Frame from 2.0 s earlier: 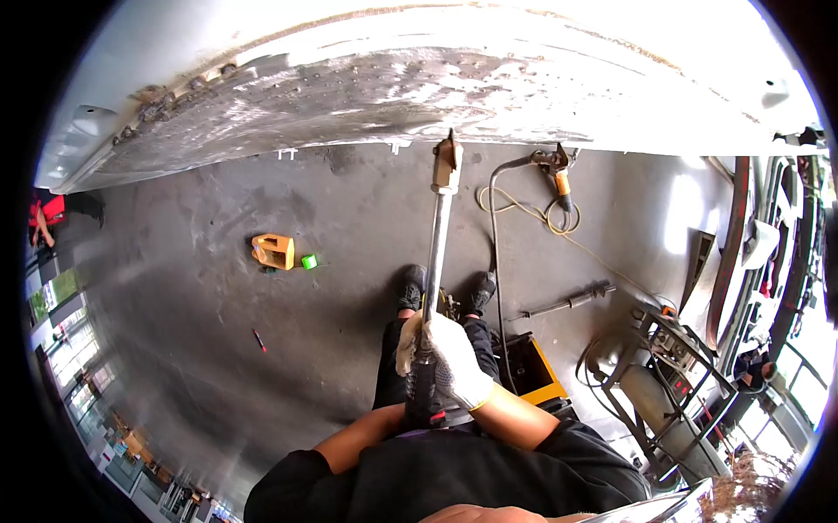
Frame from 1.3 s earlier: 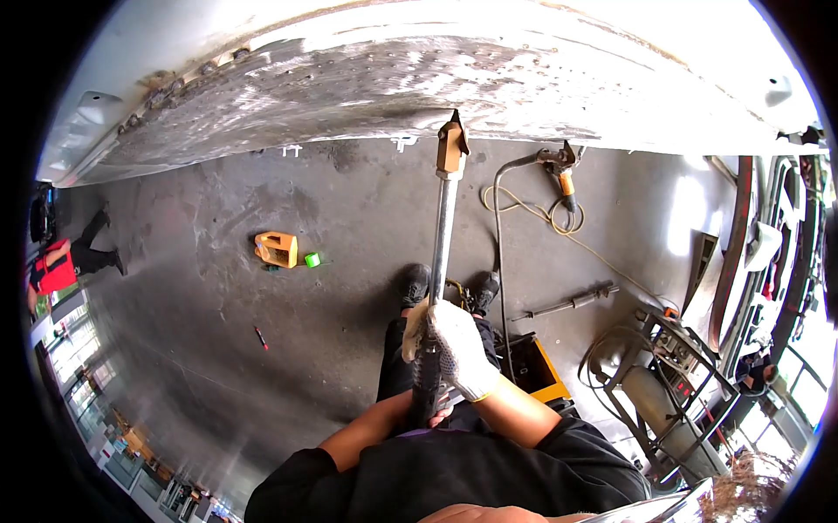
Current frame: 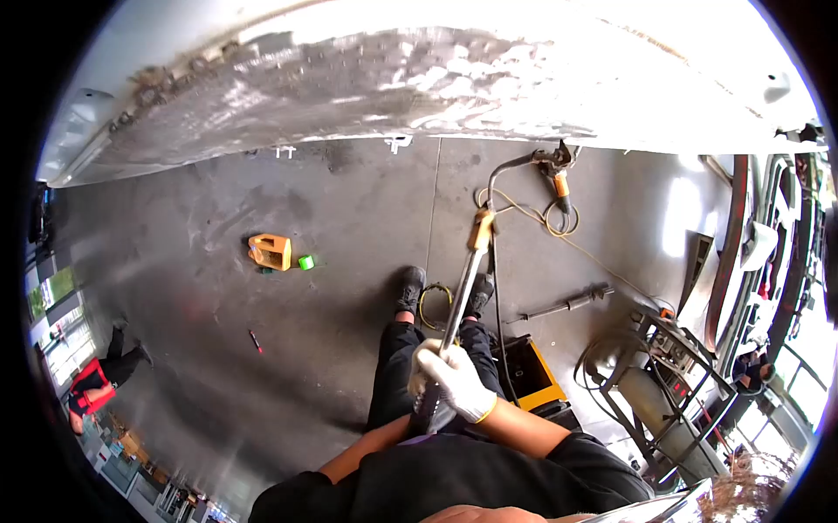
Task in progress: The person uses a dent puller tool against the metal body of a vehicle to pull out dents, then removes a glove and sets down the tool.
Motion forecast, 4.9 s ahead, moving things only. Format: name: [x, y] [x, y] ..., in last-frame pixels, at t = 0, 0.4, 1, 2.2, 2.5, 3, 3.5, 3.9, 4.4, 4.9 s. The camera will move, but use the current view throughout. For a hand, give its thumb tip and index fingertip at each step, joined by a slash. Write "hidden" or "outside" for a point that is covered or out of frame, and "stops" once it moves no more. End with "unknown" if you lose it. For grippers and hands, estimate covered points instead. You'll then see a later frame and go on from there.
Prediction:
slide hammer dent puller with copper tip: [454, 320] [434, 278] [433, 268] [432, 271] [435, 293] [425, 268] [429, 266] [426, 280] [438, 260] [434, 251]
left hand: [432, 416]/[433, 427] [437, 387]/[446, 398] [438, 379]/[440, 394] [416, 375]/[427, 376] [421, 388]/[436, 397] [428, 383]/[440, 393] [425, 381]/[438, 392] [402, 382]/[404, 370] [409, 364]/[416, 358] [408, 356]/[413, 349]
right hand: [418, 355]/[415, 369] [431, 320]/[409, 336] [431, 311]/[408, 324] [402, 319]/[400, 326] [412, 331]/[400, 345] [416, 307]/[397, 323] [423, 306]/[403, 324] [396, 324]/[397, 336] [410, 309]/[409, 320] [413, 290]/[414, 305]

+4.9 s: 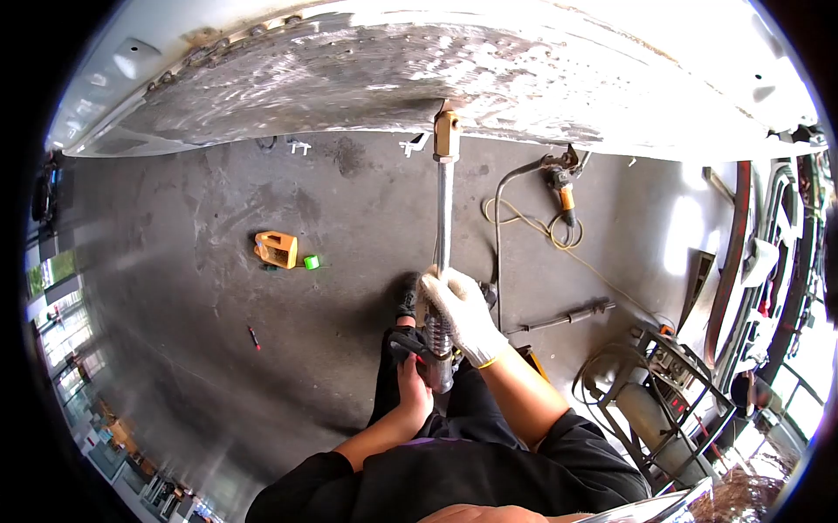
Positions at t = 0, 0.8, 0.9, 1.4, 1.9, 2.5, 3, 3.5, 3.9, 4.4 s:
slide hammer dent puller with copper tip: [444, 248] [444, 247] [443, 247] [442, 247] [437, 256] [439, 255] [438, 251] [447, 312] [441, 281] [445, 249]
left hand: [411, 354]/[416, 348] [412, 358]/[419, 353] [415, 356]/[421, 350] [409, 353]/[418, 344] [399, 360]/[409, 354] [404, 357]/[411, 350] [402, 349]/[404, 340] [404, 375]/[407, 370] [425, 364]/[412, 352] [429, 349]/[415, 337]
right hand: [424, 278]/[424, 294] [423, 282]/[422, 296] [422, 281]/[421, 295] [413, 299]/[417, 293] [414, 306]/[415, 308] [422, 309]/[417, 312] [414, 303]/[414, 306] [426, 336]/[423, 340] [419, 325]/[419, 336] [418, 289]/[422, 306]

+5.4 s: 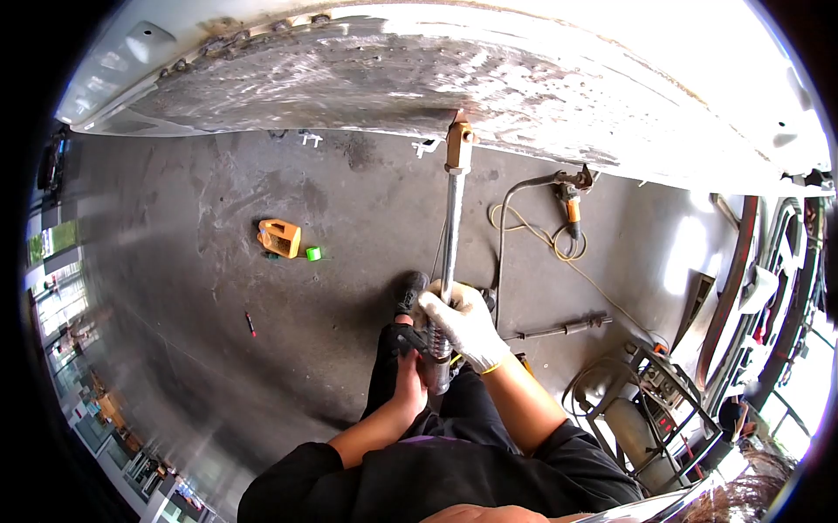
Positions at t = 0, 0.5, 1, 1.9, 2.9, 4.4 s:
slide hammer dent puller with copper tip: [449, 252] [443, 256] [454, 308] [440, 266] [434, 276] [431, 284]
left hand: [416, 348]/[419, 336] [404, 353]/[405, 345] [414, 373]/[413, 368] [423, 375]/[435, 392] [410, 408]/[420, 422] [413, 408]/[428, 422]
right hand: [421, 299]/[419, 301] [430, 238]/[419, 234] [429, 324]/[423, 334] [430, 303]/[410, 314] [395, 330]/[388, 335] [423, 324]/[398, 341]

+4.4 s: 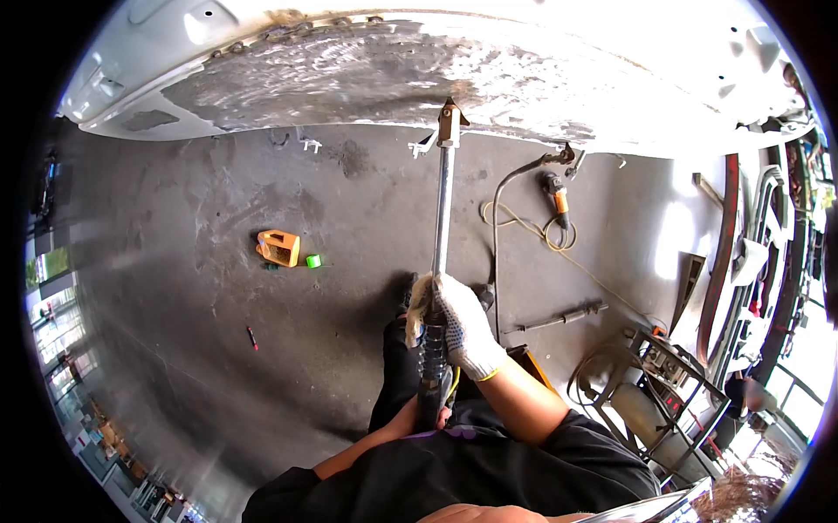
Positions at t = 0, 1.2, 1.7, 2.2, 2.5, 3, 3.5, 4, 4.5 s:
slide hammer dent puller with copper tip: [440, 259] [438, 252] [436, 250] [428, 261] [426, 259] [421, 263] [424, 257] [427, 256] [426, 294]
right hand: [441, 280]/[418, 301] [440, 278]/[416, 306] [434, 281]/[412, 307] [412, 293]/[399, 278] [410, 290]/[400, 301] [425, 282]/[400, 306] [430, 282]/[402, 306] [431, 281]/[404, 306] [406, 320]/[399, 331]

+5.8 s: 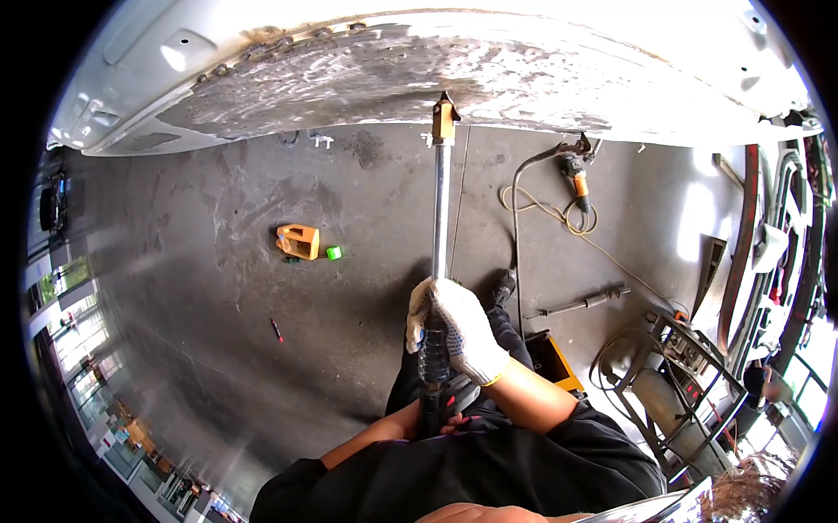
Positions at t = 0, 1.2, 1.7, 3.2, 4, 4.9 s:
slide hammer dent puller with copper tip: [439, 259] [442, 257] [442, 255] outside outside outside
left hand: [450, 395]/[457, 416] [453, 393]/[458, 414] [452, 396]/[456, 416] outside [410, 430]/[448, 391] [389, 385]/[427, 356]
right hand: [437, 288]/[415, 310] [437, 286]/[416, 309] [443, 230]/[422, 249] outside unknown

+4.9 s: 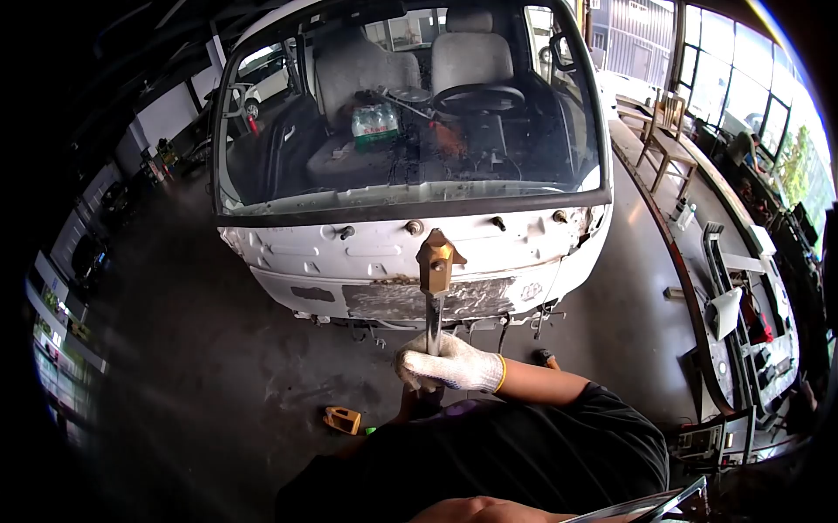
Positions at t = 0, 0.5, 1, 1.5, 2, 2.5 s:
slide hammer dent puller with copper tip: [433, 333] [483, 341] [515, 394] [471, 398] [477, 393] [461, 392]
left hand: [430, 381]/[445, 382] [414, 396]/[422, 396] [375, 476]/[376, 480] [442, 400]/[445, 398] [464, 411]/[464, 398] [462, 411]/[460, 406]
right hand: [403, 355]/[418, 386] [485, 325]/[477, 348] [505, 386]/[504, 399] [467, 390]/[463, 400] [475, 385]/[474, 392] [467, 393]/[468, 390]

